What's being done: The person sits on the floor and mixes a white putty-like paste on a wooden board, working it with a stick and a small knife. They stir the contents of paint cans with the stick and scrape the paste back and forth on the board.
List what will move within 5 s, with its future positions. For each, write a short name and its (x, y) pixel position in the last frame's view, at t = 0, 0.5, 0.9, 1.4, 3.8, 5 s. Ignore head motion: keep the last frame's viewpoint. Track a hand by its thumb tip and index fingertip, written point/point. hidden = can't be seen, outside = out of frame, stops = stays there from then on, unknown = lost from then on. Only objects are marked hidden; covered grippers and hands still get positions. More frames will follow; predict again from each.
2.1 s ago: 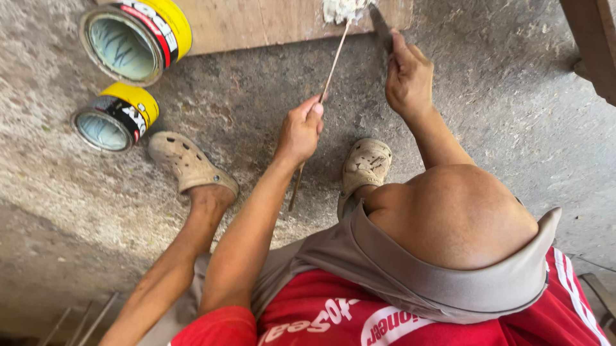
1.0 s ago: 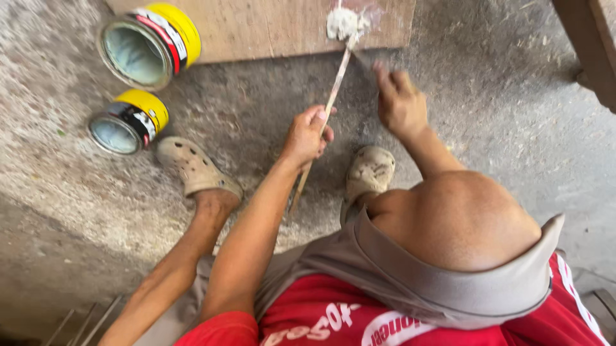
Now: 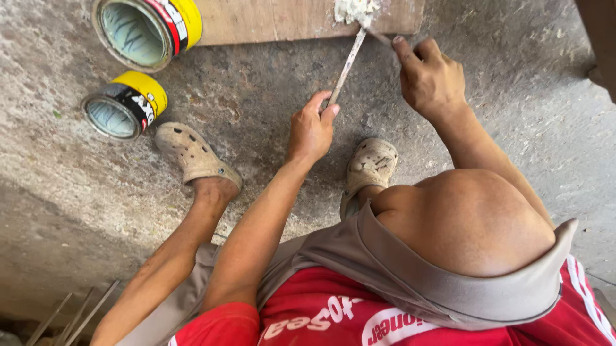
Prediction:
small knife: (387, 42) (391, 40) (384, 49) (399, 31) (449, 33) (469, 23)
wooden board: (279, 17) (279, 17) (279, 17) (279, 17) (279, 17) outside
left hand: (337, 107)/(330, 95) (336, 107)/(331, 93) (324, 106)/(326, 94) (327, 103)/(322, 91) outside (242, 66)/outside
right hand: (408, 58)/(396, 41) (404, 67)/(394, 46) (406, 65)/(395, 44) (412, 58)/(408, 36) (450, 51)/(446, 51) (482, 29)/(473, 19)

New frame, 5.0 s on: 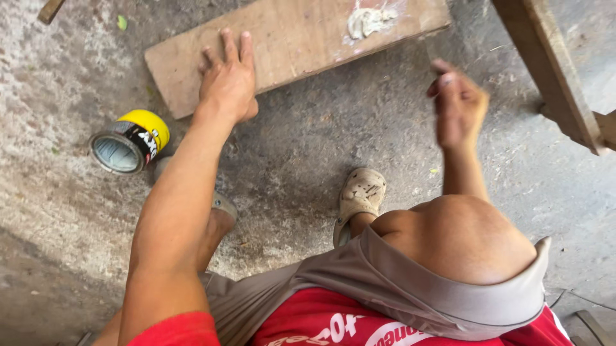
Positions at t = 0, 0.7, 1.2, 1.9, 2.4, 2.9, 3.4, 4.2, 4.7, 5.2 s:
small knife: (435, 69) (409, 84) (411, 86) (393, 81) (383, 80) (388, 80) (373, 90) (398, 87) (396, 83) (380, 89)
right hand: (446, 74)/(438, 66) (412, 101)/(415, 82) (415, 101)/(421, 80) (401, 103)/(407, 78) (388, 98)/(387, 80) (394, 103)/(401, 80) (384, 106)/(377, 105) (403, 114)/(406, 100) (402, 101)/(405, 80) (397, 101)/(398, 81)

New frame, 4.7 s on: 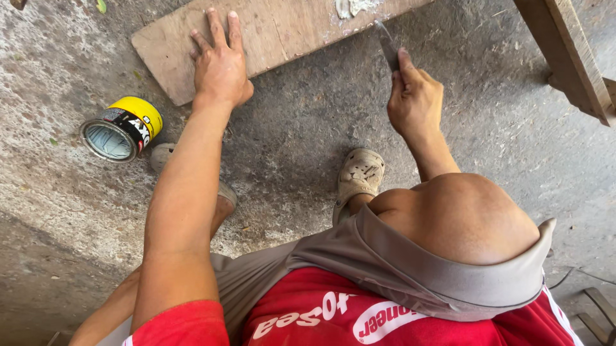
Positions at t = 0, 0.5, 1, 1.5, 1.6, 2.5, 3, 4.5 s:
small knife: (391, 54) (375, 61) (371, 64) (365, 68) (394, 43) (412, 18) (423, 23) (404, 83)
small yellow and black epoxy can: (121, 129) (121, 129) (121, 129) (121, 129) (121, 129) (121, 129) (121, 129) (106, 127)
wooden board: (279, 23) (283, 22) (274, 26) (274, 26) (275, 32) (273, 1) (277, 21) (277, 21)
left hand: (240, 82)/(228, 13) (238, 79)/(229, 16) (235, 68)/(235, 20) (238, 74)/(234, 22) (244, 78)/(234, 24) (236, 73)/(225, 35) (70, 141)/(50, 121) (144, 158)/(62, 116)
right hand: (397, 73)/(399, 50) (391, 73)/(392, 51) (380, 79)/(376, 60) (380, 76)/(371, 61) (400, 65)/(393, 48) (429, 47)/(416, 15) (429, 58)/(432, 21) unknown

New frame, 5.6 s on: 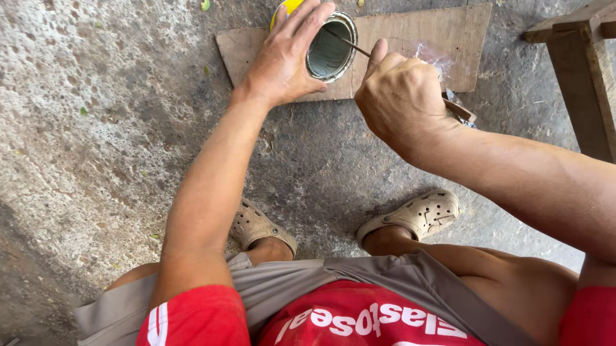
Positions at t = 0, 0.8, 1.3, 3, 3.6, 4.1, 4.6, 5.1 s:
thin wooden stick: (395, 69) (389, 69) (401, 42) (420, 37) (464, 49) (429, 42) (425, 39) (413, 61)
small yellow and black epoxy can: (320, 40) (315, 51) (297, 40) (331, 34) (328, 49) (323, 40) (317, 39) (313, 49)
left hand: (325, 91)/(329, 6) (315, 95)/(326, 25) (311, 66)/(272, 10) (345, 60)/outside (338, 61)/(312, 24) (334, 62)/(308, 11) (330, 62)/(301, 2) (321, 81)/(301, 15)
right hand: (385, 69)/(388, 39) (405, 75)/(408, 74) (424, 33)/(416, 12) (442, 47)/(428, 18) (439, 30)/(452, 34) (426, 49)/(424, 18) (418, 47)/(410, 5) (397, 53)/(397, 32)

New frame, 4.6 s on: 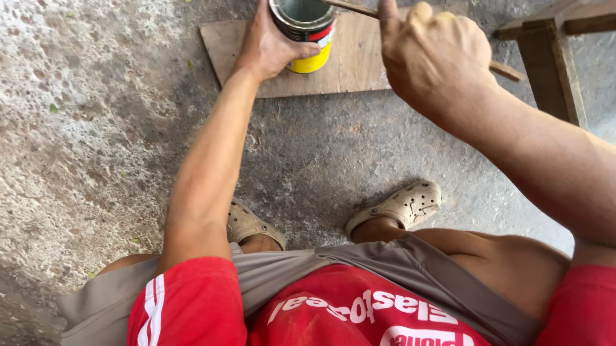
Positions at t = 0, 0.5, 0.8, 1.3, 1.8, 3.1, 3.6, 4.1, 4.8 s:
thin wooden stick: (414, 27) (406, 47) (432, 60) (443, 56) (409, 52) (459, 52) (452, 63) (467, 58) (461, 64)
small yellow and black epoxy can: (305, 31) (303, 42) (310, 52) (314, 46) (319, 40) (331, 38) (331, 44) stops
left hand: (319, 54)/outside (310, 73)/(289, 6) (317, 74)/(301, 21) unknown
right hand: (408, 34)/outside (390, 38)/(389, 18) (407, 54)/(409, 43) (421, 49)/(424, 52) (407, 54)/(409, 39) (440, 51)/(422, 9) (435, 56)/(437, 29) (442, 47)/(435, 22) (443, 63)/(436, 35)

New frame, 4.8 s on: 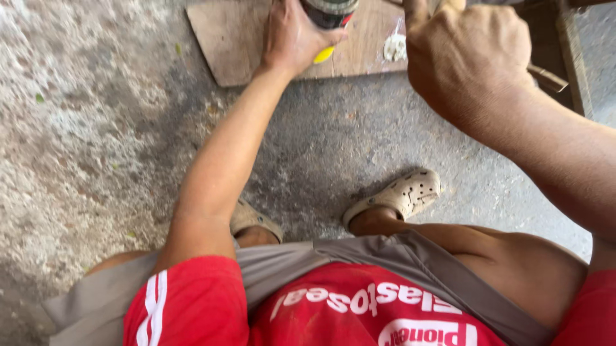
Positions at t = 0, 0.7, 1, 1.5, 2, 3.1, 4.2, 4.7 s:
thin wooden stick: (462, 34) (504, 43) (432, 86) (348, 102) (328, 128) (322, 128) (320, 129) (330, 109)
small knife: (449, 104) (449, 104) (450, 96) (450, 88) (424, 86) (395, 87) (399, 88) (397, 84)
small yellow and black epoxy can: (328, 19) (275, 22) (262, 17) stops
left hand: (344, 36)/outside (288, 57)/outside (274, 25)/(253, 8) (350, 109)/(347, 122) (334, 124)/(334, 139) (332, 120)/(335, 134) (333, 129)/(328, 122) (338, 111)/(337, 103)
right hand: (443, 33)/(435, 3) (528, 57)/(512, 59) (427, 109)/(415, 104) (440, 105)/(451, 88) (422, 105)/(423, 102) (397, 110)/(394, 94) (406, 111)/(400, 96) (403, 96)/(400, 87)

